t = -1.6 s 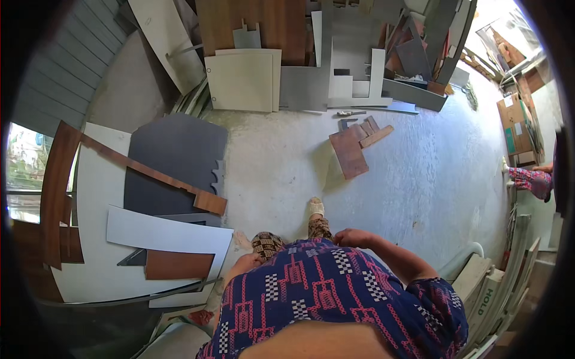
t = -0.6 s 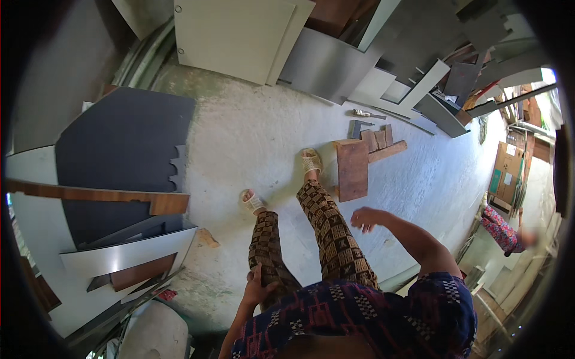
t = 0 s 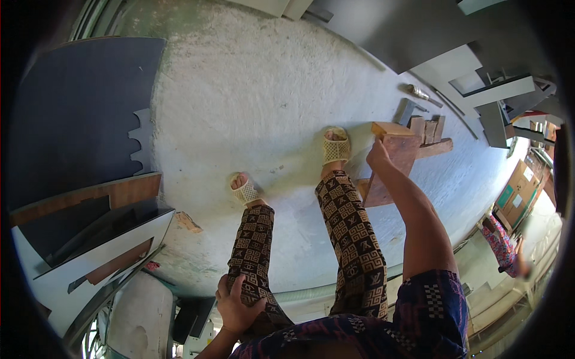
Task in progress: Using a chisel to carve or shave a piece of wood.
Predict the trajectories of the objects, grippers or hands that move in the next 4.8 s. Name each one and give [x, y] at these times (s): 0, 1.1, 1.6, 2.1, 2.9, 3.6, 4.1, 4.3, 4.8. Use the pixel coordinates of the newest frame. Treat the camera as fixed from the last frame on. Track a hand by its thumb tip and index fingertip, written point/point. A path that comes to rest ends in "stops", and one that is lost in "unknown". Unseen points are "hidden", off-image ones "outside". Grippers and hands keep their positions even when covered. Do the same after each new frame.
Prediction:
small wooden stool: [392, 165] [304, 221] [297, 203] [319, 203] [354, 201] stops
notched flat wooden block: [427, 130] [427, 130] [427, 130] [427, 130] [427, 130] [424, 121] [413, 118] [359, 90] [311, 75]
left hand: [265, 302]/[241, 277] [235, 280]/[230, 261] [211, 235]/[209, 222] [203, 228]/[193, 215] [187, 232]/[180, 220] [191, 233]/[183, 220] [187, 228]/[179, 216] [186, 227]/[177, 215] [194, 232]/[186, 217]
right hand: [377, 162]/[376, 157] [328, 125]/[333, 126] [278, 85]/[288, 82] [341, 154]/[342, 144] [400, 127]/[400, 134] [414, 123]/[410, 126] [400, 132]/[398, 130] [352, 117]/[349, 115] [305, 129]/[302, 121]

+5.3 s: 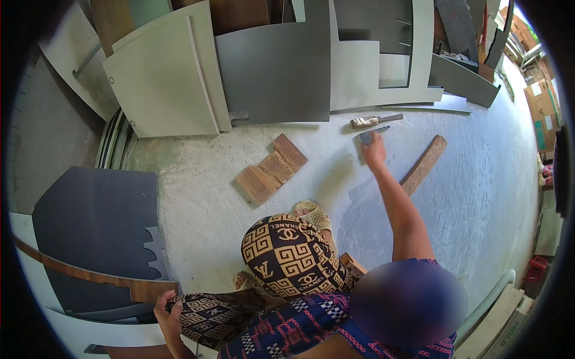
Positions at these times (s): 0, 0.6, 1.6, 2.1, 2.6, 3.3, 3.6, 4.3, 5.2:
wood-handled chisel: [376, 120] [380, 121] [326, 163] [326, 163] [326, 163] [318, 159] [204, 165] [139, 223] [153, 265]
long wooden beam used as a mallet: [424, 165] [424, 165] [421, 164] [393, 144] [204, 193] [246, 208] [228, 234] [258, 205] [278, 144]
left hand: [179, 304]/[174, 294] [179, 298]/[174, 287] [175, 301]/[170, 290] [204, 260]/[198, 245] [239, 203]/[238, 192] [257, 221]/[238, 207] [230, 208]/[211, 183] [163, 220]/[152, 210] [160, 256]/[156, 255]
right hand: [361, 143]/[368, 134] [364, 131]/[366, 118] [402, 177]/[422, 179] [370, 184]/[373, 164] [267, 215]/[251, 195] [319, 166]/[313, 161] [216, 170]/[217, 152] [254, 191]/[238, 192] [314, 164]/[304, 133]

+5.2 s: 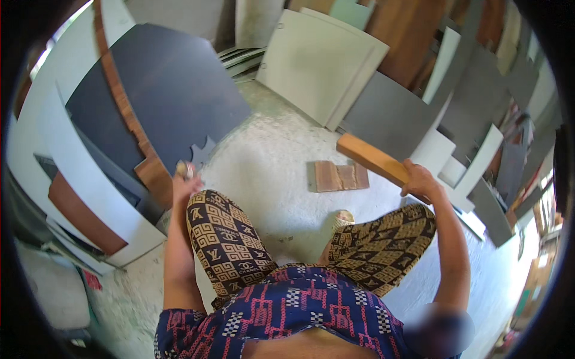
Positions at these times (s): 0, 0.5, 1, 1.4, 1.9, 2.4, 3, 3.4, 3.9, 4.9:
wood-handled chisel: [186, 172] [221, 207] [237, 168] [302, 114] [331, 139] [334, 149] [334, 150] [335, 148] [340, 150] [335, 147]
long wooden beam used as a mallet: [381, 164] [357, 173] [357, 189] [396, 208] [492, 165] [387, 157] [370, 152] [369, 148] [365, 153] [389, 153]
left hand: [194, 172]/[189, 168] [177, 265]/[176, 259] [231, 148]/[232, 149] [308, 116]/[301, 113] [338, 141]/[332, 140] [339, 158]/[338, 145] [341, 159]/[336, 154] [344, 156]/[338, 149] stops
right hand: [398, 192]/[402, 170] [381, 192]/[378, 173] [375, 220]/[377, 212] [417, 230]/[415, 230] [477, 197]/[483, 180] [380, 189]/[385, 173] [358, 199]/[379, 170] [351, 200]/[380, 170] [344, 203]/[371, 176] [360, 195]/[384, 171]

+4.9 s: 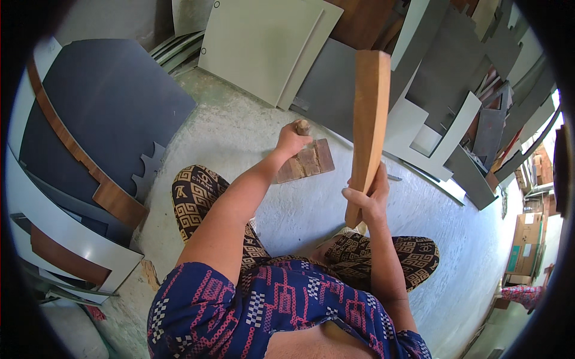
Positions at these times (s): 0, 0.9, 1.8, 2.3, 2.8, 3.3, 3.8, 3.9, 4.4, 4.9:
wood-handled chisel: [303, 131] [300, 131] [304, 132] [314, 132] [321, 131] [315, 132] [315, 134] [314, 131] [299, 132] [299, 135]
long wooden beam used as a mallet: [369, 135] [323, 147] [340, 141] [360, 139] [369, 139] [338, 152] [337, 150] [348, 143] [344, 144] [323, 149]
left hand: [311, 138]/[307, 130] [316, 140]/[313, 132] [312, 139]/[309, 134] [324, 138]/[320, 132] [328, 138]/[324, 131] [329, 138]/[327, 131] [327, 137]/[326, 132] [324, 137]/[321, 132] [309, 139]/[304, 133] [312, 141]/[310, 134]
right hand: [345, 189]/[366, 155] [328, 189]/[345, 168] [331, 184]/[347, 171] [345, 180]/[360, 163] [345, 187]/[365, 169] [339, 194]/[358, 173] [337, 193]/[355, 173] [340, 187]/[358, 168] [335, 188]/[351, 168] [326, 194]/[344, 167]

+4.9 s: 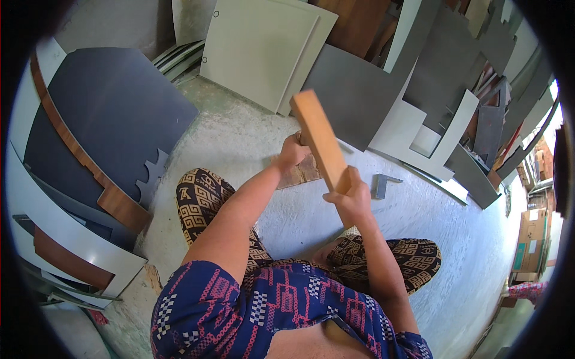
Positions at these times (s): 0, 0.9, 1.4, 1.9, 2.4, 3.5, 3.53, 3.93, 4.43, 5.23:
wood-handled chisel: [301, 139] [305, 137] [321, 141] [321, 142] [322, 140] [316, 136] [314, 137] [299, 141] [301, 141] [289, 139]
long wooden beam used as a mallet: [324, 152] [342, 144] [364, 147] [341, 155] [361, 142] [344, 142] [344, 143] [336, 146] [335, 145] [327, 147]
left hand: [314, 144]/[312, 138] [315, 144]/[313, 139] [329, 149]/[325, 143] [331, 149]/[331, 142] [328, 148]/[326, 143] [325, 145]/[325, 139] [323, 144]/[322, 139] [308, 149]/[305, 144] [309, 150]/[307, 144] [306, 145]/[305, 140]
right hand: [328, 195]/[346, 169] [339, 192]/[356, 168] [352, 189]/[371, 166] [341, 200]/[360, 176] [346, 192]/[369, 168] [338, 190]/[357, 174] [338, 189]/[357, 173] [332, 188]/[350, 171] [330, 190]/[348, 171] [325, 193]/[343, 173]

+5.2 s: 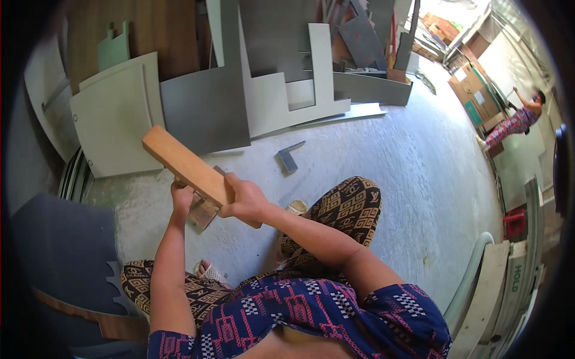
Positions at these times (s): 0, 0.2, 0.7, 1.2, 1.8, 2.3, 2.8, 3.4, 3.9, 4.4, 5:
notched flat wooden block: [205, 210] [205, 210] [205, 210] [203, 201] [200, 196] stops
wood-handled chisel: [181, 184] [183, 181] [197, 186] [205, 187] [172, 173] [183, 175] [181, 173] [183, 172] [183, 175] [186, 164] [202, 159]
long wooden beam used as a mallet: [198, 174] [202, 171] [204, 168] [207, 166] [206, 162] [204, 166] [192, 174] [195, 168] [203, 183] [217, 148] [215, 146]
left hand: [196, 179]/[194, 176] [197, 178]/[196, 176] [215, 184]/[218, 181] [216, 190]/[215, 187] [185, 172]/[180, 172] [192, 174]/[187, 174] [191, 171]/[187, 169] [192, 172]/[188, 171] [194, 171]/[191, 168] [197, 163]/[192, 163] [210, 161]/[207, 158]
right hand: [223, 211]/[228, 183] [225, 209]/[230, 184] [223, 206]/[231, 182] [226, 204]/[232, 179] [224, 202]/[231, 178] [224, 207]/[228, 179] [221, 210]/[224, 177] [219, 209]/[222, 177] [227, 211]/[229, 181] [229, 190]/[236, 164] [232, 195]/[238, 159]

